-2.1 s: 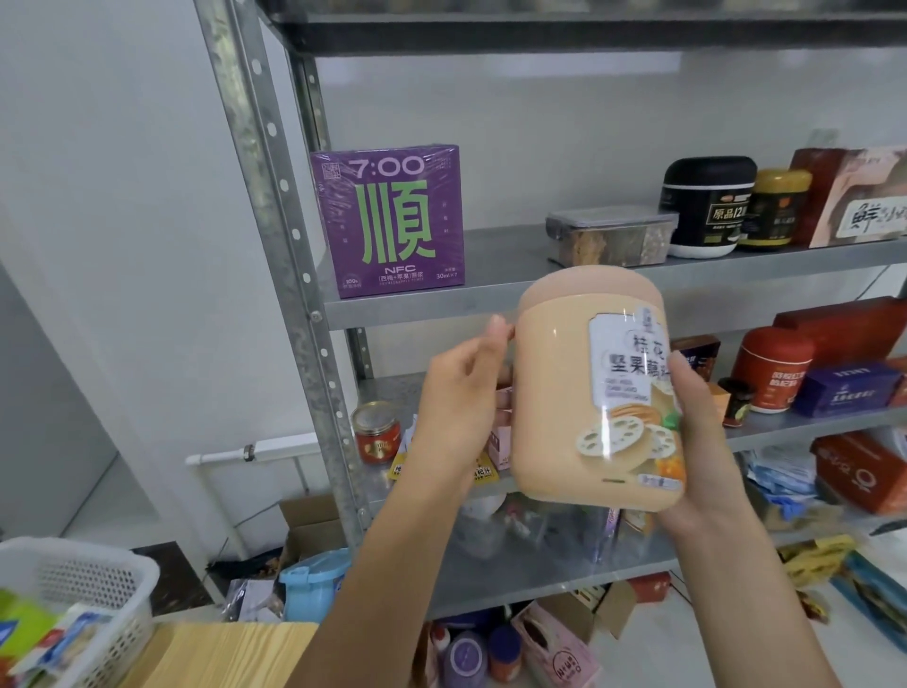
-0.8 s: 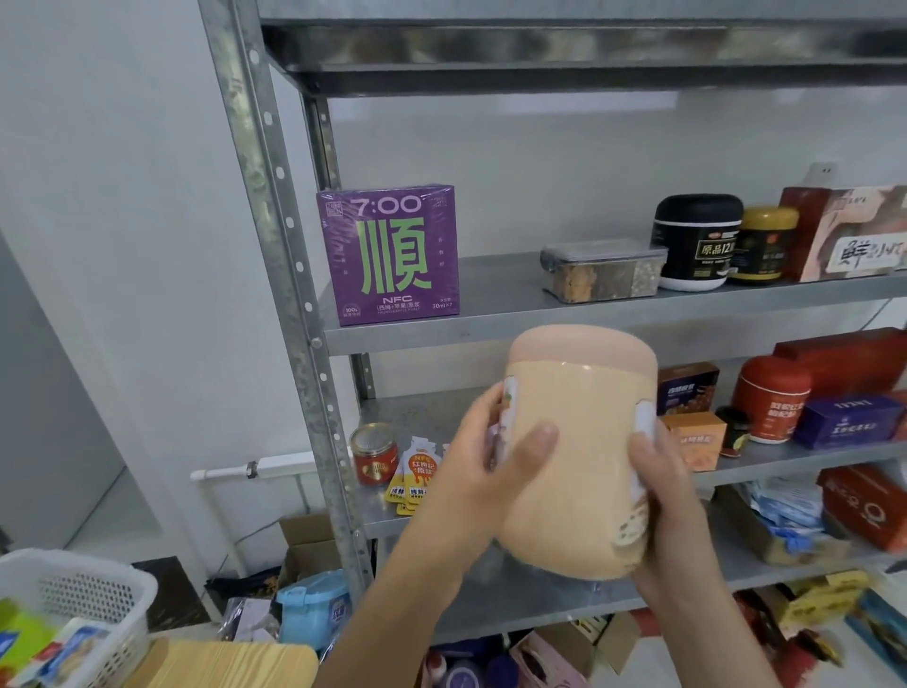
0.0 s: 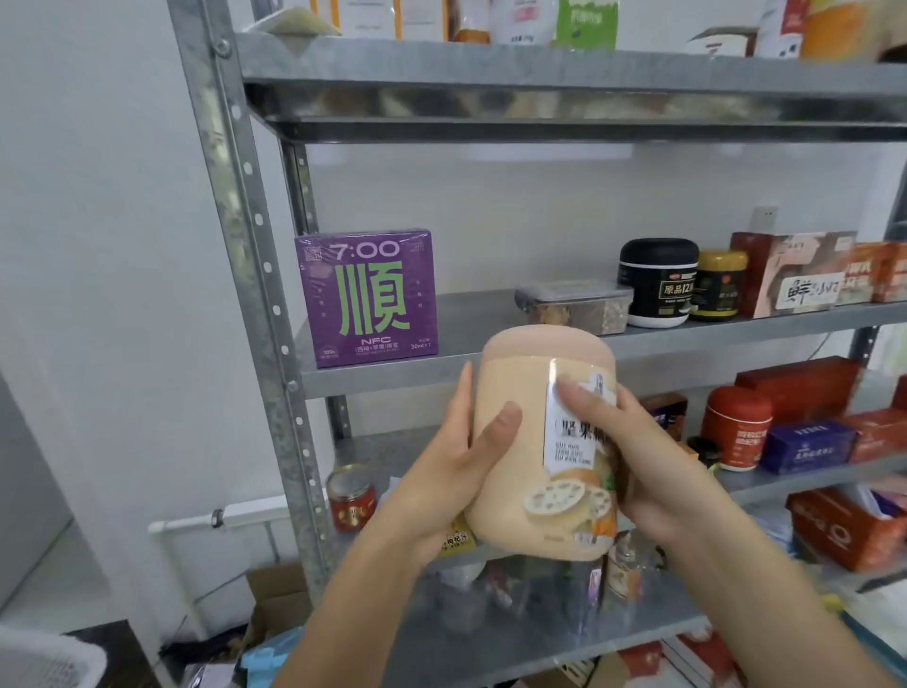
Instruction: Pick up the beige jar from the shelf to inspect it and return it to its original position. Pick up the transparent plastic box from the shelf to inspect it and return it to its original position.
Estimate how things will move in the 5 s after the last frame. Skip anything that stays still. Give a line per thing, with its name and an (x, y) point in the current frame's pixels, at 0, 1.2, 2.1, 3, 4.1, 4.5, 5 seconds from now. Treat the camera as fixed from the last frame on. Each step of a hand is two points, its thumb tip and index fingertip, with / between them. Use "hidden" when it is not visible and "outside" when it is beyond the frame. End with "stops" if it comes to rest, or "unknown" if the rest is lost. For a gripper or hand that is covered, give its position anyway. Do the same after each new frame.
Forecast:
beige jar with pink lid: (546, 443) (508, 366) (481, 289) (471, 287) (485, 287) stops
transparent plastic box of herbal tea: (575, 306) (575, 306) (575, 306) (575, 306) (580, 309) (589, 307) (610, 296)
left hand: (529, 414)/(489, 362) (464, 339)/(459, 298) (434, 413)/(405, 361) (434, 405)/(409, 364) (562, 385)/(531, 340) (574, 359)/(531, 341) (560, 312)/(529, 299)
right hand: (554, 396)/(546, 381) (506, 377)/(506, 349) (458, 299)/(500, 267) (452, 246)/(466, 228) (575, 327)/(575, 290) (579, 328)/(578, 286) (590, 342)/(599, 289)

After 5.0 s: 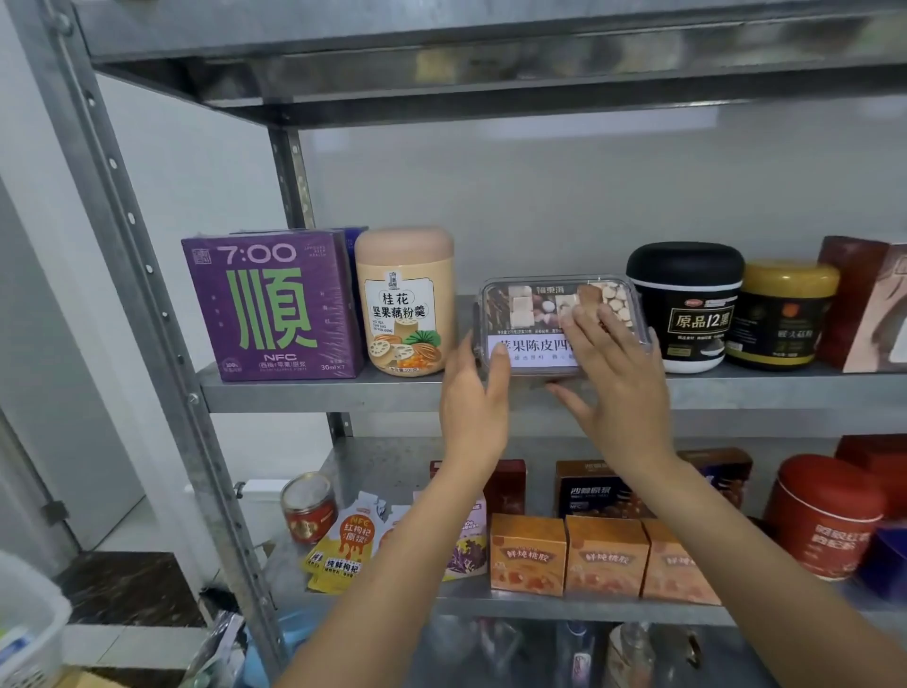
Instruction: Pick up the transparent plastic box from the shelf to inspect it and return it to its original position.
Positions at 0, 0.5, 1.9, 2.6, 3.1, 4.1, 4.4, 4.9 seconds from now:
transparent plastic box of herbal tea: (561, 326) (569, 339) (652, 408) (622, 402) (640, 411) (679, 444) (684, 442) (656, 458)
left hand: (500, 341)/(474, 318) (532, 388)/(484, 336) (566, 481)/(518, 370) (531, 444)/(507, 373) (633, 434)/(603, 417) (645, 493)/(631, 419) (581, 521)/(569, 398) (585, 466)/(574, 401)
right hand: (546, 384)/(566, 313) (573, 375)/(654, 327) (618, 498)/(757, 385) (763, 459)/(688, 391) (624, 473)/(699, 418) (759, 410)/(691, 398) (675, 496)/(675, 433) (719, 511)/(694, 421)

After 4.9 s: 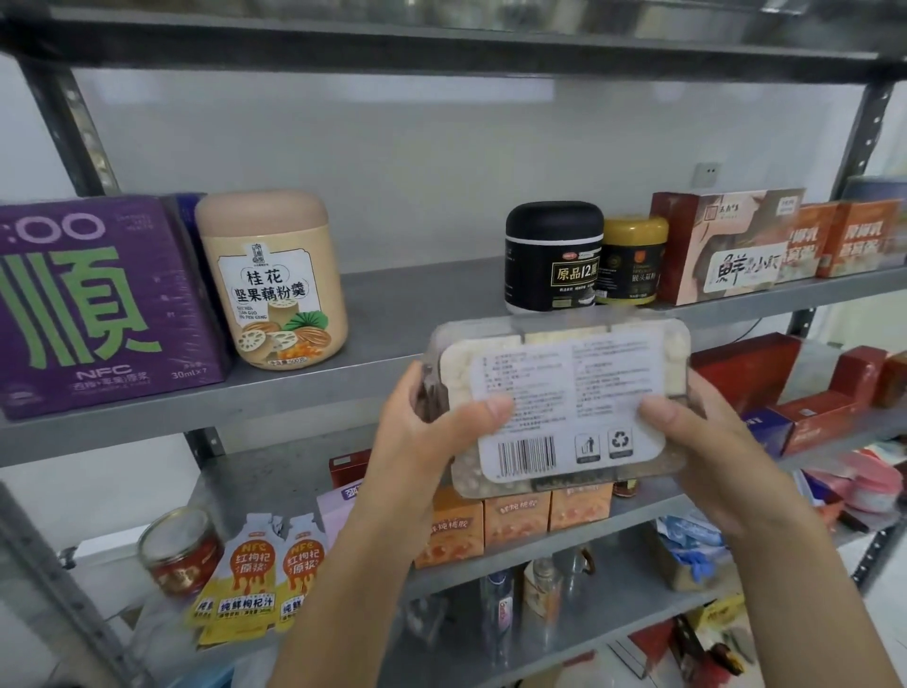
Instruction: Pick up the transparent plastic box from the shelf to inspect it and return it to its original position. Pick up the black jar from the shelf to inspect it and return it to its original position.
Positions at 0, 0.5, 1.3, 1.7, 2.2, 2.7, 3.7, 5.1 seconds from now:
transparent plastic box of herbal tea: (560, 403) (564, 403) (575, 376) (556, 369) (488, 375) (445, 308) (417, 300) (460, 298)
left hand: (520, 422)/(489, 362) (554, 498)/(474, 292) (507, 399)/(544, 390) (531, 377)/(478, 314) (427, 342)/(418, 317) (427, 357)/(387, 318) (375, 362)/(402, 295) (475, 291)/(451, 272)
right hand: (651, 434)/(596, 361) (643, 378)/(600, 372) (585, 387)/(551, 357) (561, 365)/(537, 355) (527, 337)/(547, 283) (485, 362)/(533, 272) (502, 312)/(470, 278) (521, 271)/(538, 203)

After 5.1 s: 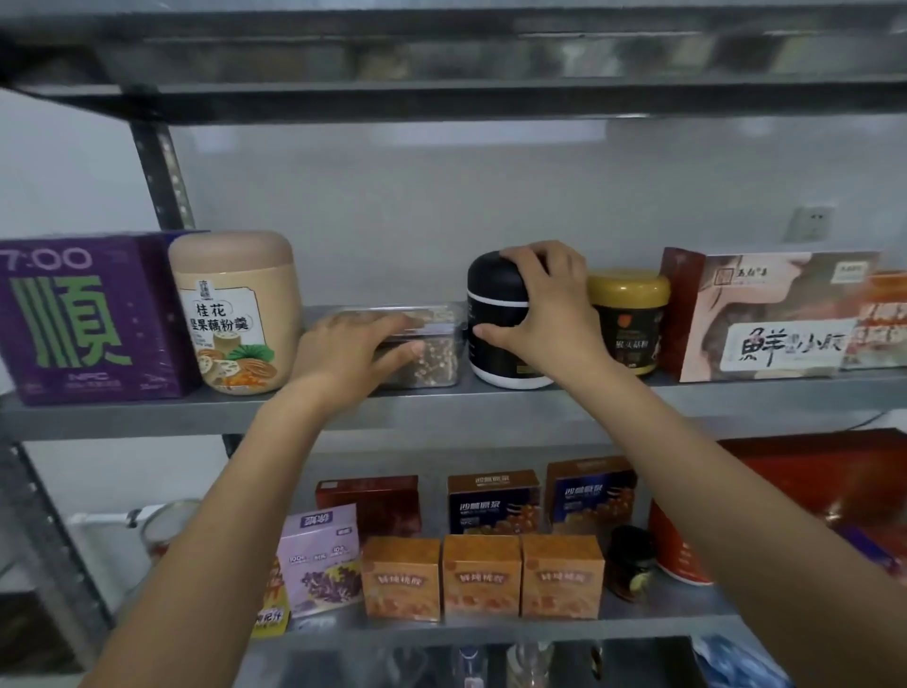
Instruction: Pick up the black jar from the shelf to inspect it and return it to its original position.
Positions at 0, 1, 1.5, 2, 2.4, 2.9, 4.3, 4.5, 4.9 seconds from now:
black jar with white base: (513, 321) (600, 391) (649, 461) (676, 478) (676, 486) (641, 458) hidden (659, 431) (640, 429)
left hand: (419, 341)/(414, 317) (542, 329)/(565, 312) (623, 393)/(604, 358) (628, 397)/(644, 396) (618, 414)/(652, 423) (567, 404)/(634, 427) unknown
right hand: (474, 324)/(502, 254) (651, 354)/(680, 310) unknown

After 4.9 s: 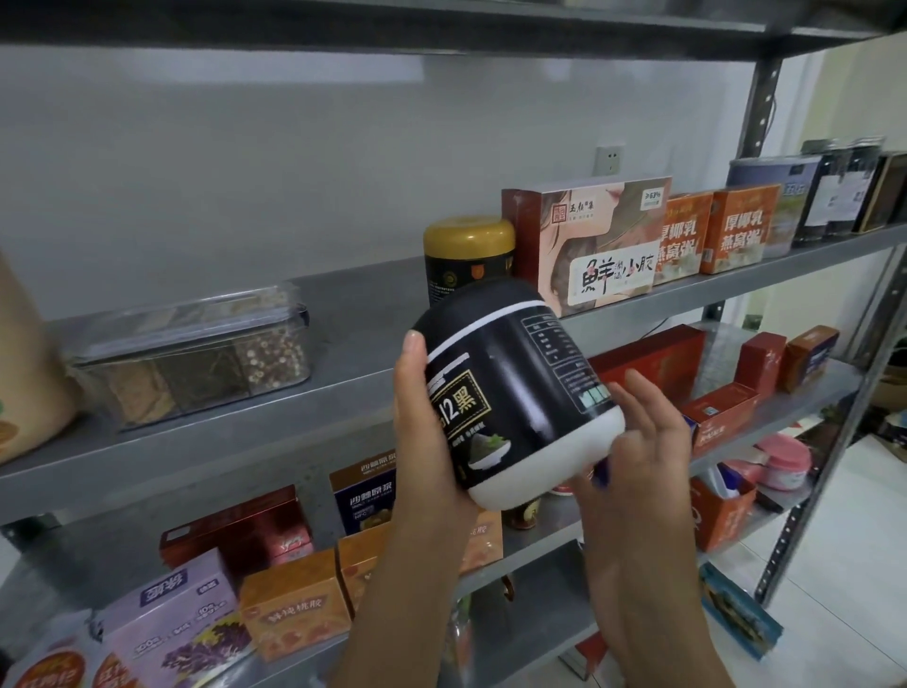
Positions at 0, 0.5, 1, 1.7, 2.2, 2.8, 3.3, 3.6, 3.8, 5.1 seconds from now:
black jar with white base: (516, 392) (524, 405) (515, 400) (509, 402) (503, 398) (491, 402) (491, 430) (474, 400) (488, 393) (365, 286)
yellow jar with black label: (469, 255) (469, 255) (469, 255) (469, 255) (469, 255) (469, 255) (469, 255) (469, 255) (469, 255) (460, 277)
left hand: (434, 331)/(477, 330) (458, 342)/(471, 337) (409, 334)/(478, 338) (424, 327)/(473, 339) (437, 310)/(462, 297) (450, 308)/(476, 249) (434, 340)/(459, 282) unknown
right hand: (589, 431)/(615, 367) (482, 500)/(604, 387) (459, 550)/(587, 392) (493, 521)/(565, 391) (446, 514)/(581, 384) (448, 495)/(569, 380) (462, 534)/(557, 406) outside/(383, 639) (541, 516)/(517, 401) (435, 278)/(447, 224)

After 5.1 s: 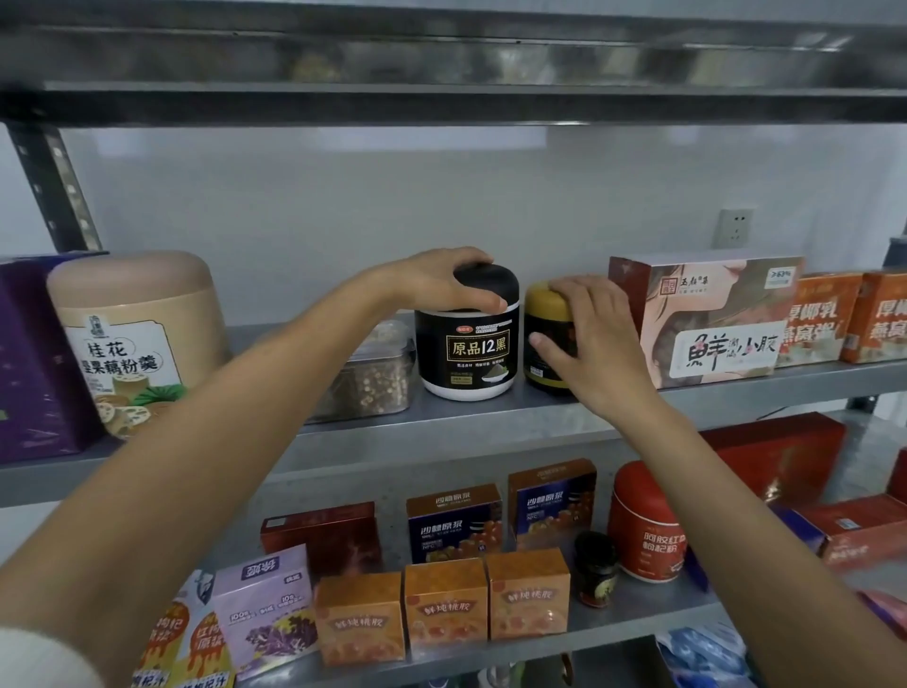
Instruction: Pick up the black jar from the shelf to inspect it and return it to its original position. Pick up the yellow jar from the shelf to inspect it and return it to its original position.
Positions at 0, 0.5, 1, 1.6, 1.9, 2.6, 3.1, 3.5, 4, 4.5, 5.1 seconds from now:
yellow jar with black label: (558, 338) (555, 338) (557, 341) (570, 351) (602, 420) (616, 523) (615, 539) (591, 514) (591, 542) (582, 548) (579, 562)
left hand: (506, 298)/(495, 259) (494, 307)/(494, 260) (495, 305)/(499, 259) (497, 306)/(500, 257) (519, 308)/(530, 288) (542, 434)/(608, 461) (633, 502)/(595, 460) (602, 490)/(575, 460) (591, 474)/(582, 437) (555, 471)/(561, 439) (592, 524)/(559, 422)
right hand: (534, 334)/(551, 286) (547, 335)/(563, 274) (538, 352)/(565, 285) (531, 379)/(619, 285) (558, 460)/(693, 352) (573, 642)/(678, 457) (573, 601)/(681, 458) (587, 638)/(592, 516) (597, 603)/(601, 515) (561, 616)/(607, 536) (614, 644)/(582, 541)

